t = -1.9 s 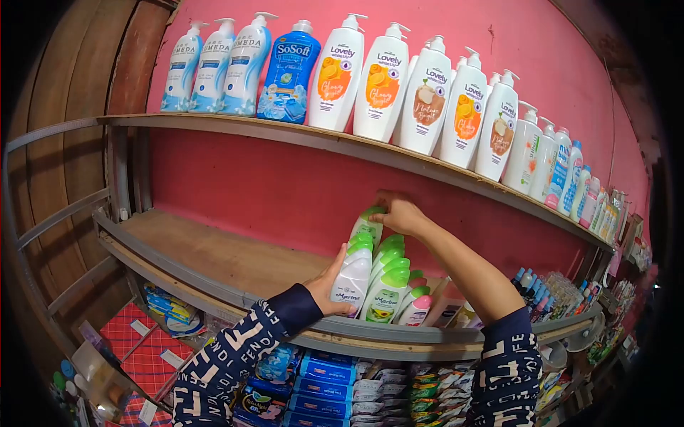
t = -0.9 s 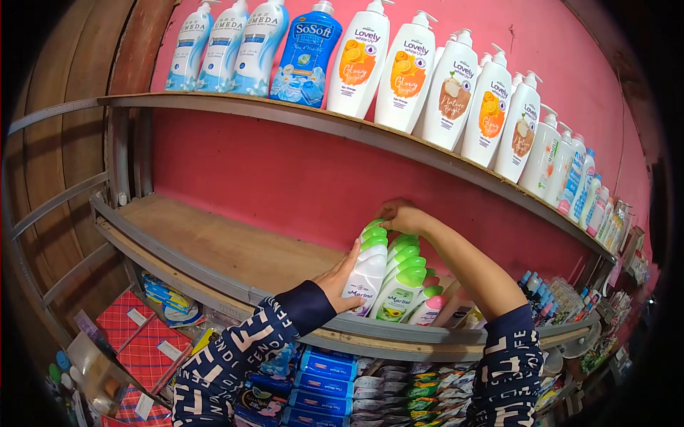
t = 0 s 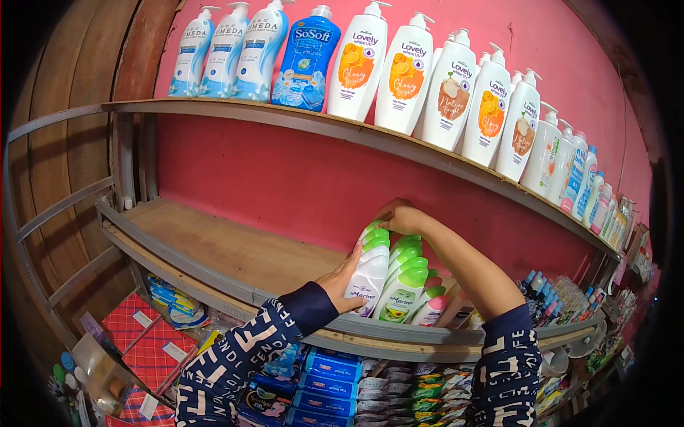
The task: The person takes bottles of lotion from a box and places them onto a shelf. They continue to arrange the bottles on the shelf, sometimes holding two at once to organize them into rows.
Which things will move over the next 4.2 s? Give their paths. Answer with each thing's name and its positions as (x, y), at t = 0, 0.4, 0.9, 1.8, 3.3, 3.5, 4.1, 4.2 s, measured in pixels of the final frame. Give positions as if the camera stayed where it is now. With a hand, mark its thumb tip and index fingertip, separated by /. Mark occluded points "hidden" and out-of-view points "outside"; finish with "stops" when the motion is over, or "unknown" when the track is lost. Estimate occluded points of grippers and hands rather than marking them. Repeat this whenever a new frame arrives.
left hand: (366, 303)/(356, 241) (366, 301)/(356, 239) (354, 319)/(316, 249) unknown
right hand: (376, 228)/(373, 222) (376, 226)/(375, 220) (433, 198)/(434, 187) unknown

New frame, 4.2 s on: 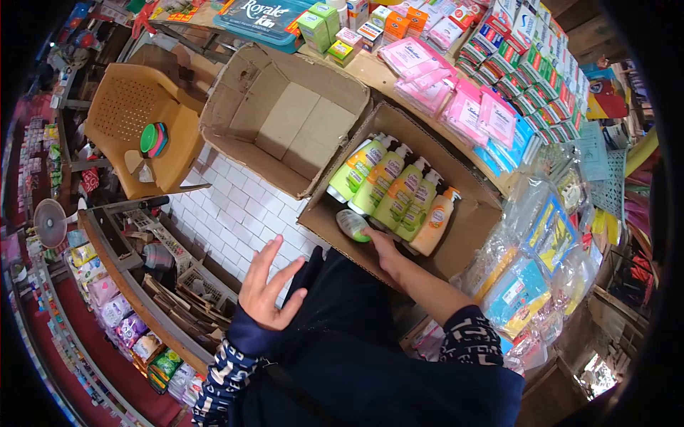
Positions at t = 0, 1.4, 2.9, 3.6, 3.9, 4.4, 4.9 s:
white Marina lotion bottle with green cap: (354, 225) (241, 284) (143, 374) outside outside outside outside
white Marina lotion bottle with green cap: hidden hidden (124, 328) outside outside outside outside
left hand: (301, 290)/(301, 260) (257, 300)/(246, 276) (149, 390)/(136, 353) outside outside outside outside
right hand: (361, 230)/(362, 236) (349, 218)/(353, 212) (148, 359)/(118, 343) outside outside unknown

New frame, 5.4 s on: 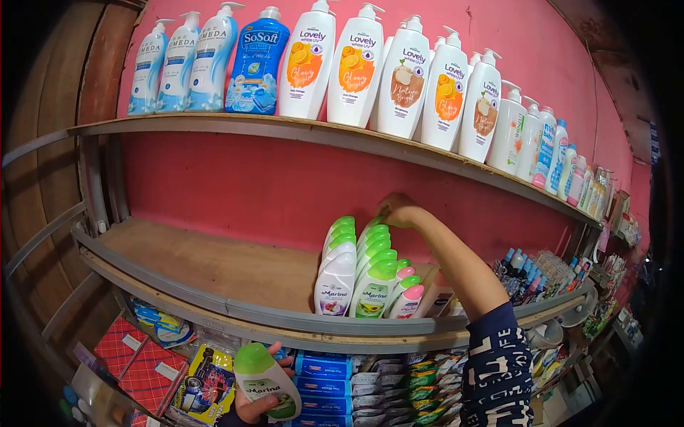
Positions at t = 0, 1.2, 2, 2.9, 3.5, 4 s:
white Marina lotion bottle with green cap: (267, 382) (270, 380) (303, 246) (337, 221) (336, 224) (343, 219)
left hand: (275, 398)/(266, 347) (281, 397)/(272, 345) (319, 266)/(305, 223) (331, 311)/(342, 274) stops
right hand: (381, 226)/(377, 218) (379, 223)/(375, 216) (332, 219)/(313, 186) (351, 215)/(347, 205) (350, 215)/(343, 211) (371, 200)/(361, 184)

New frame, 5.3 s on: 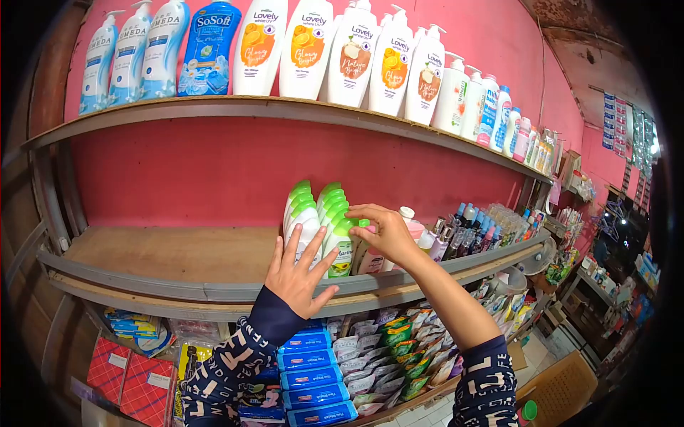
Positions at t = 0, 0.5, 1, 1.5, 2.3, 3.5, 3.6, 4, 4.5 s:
left hand: (334, 287)/(336, 251) (330, 288)/(332, 254) (331, 288)/(334, 255) (351, 311)/(358, 278) outside unknown
right hand: (353, 232)/(350, 215) (348, 231)/(345, 215) (349, 238)/(345, 209) (371, 221)/(370, 190) unknown

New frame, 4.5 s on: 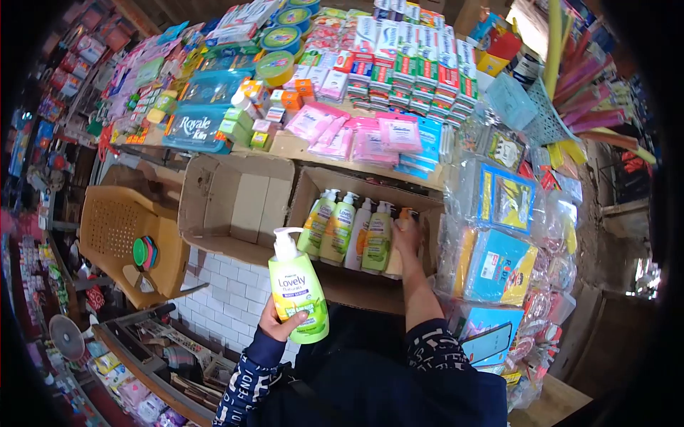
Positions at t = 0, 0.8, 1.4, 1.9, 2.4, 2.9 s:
green Lovely pump bottle: (297, 291) (181, 364) hidden hidden hidden hidden
peach pump bottle with orange top: (400, 246) (268, 257) hidden hidden hidden hidden
left hand: (305, 313)/(294, 287) (186, 385)/(179, 358) unknown
right hand: (392, 224)/(408, 213) (260, 268)/(279, 219) unknown

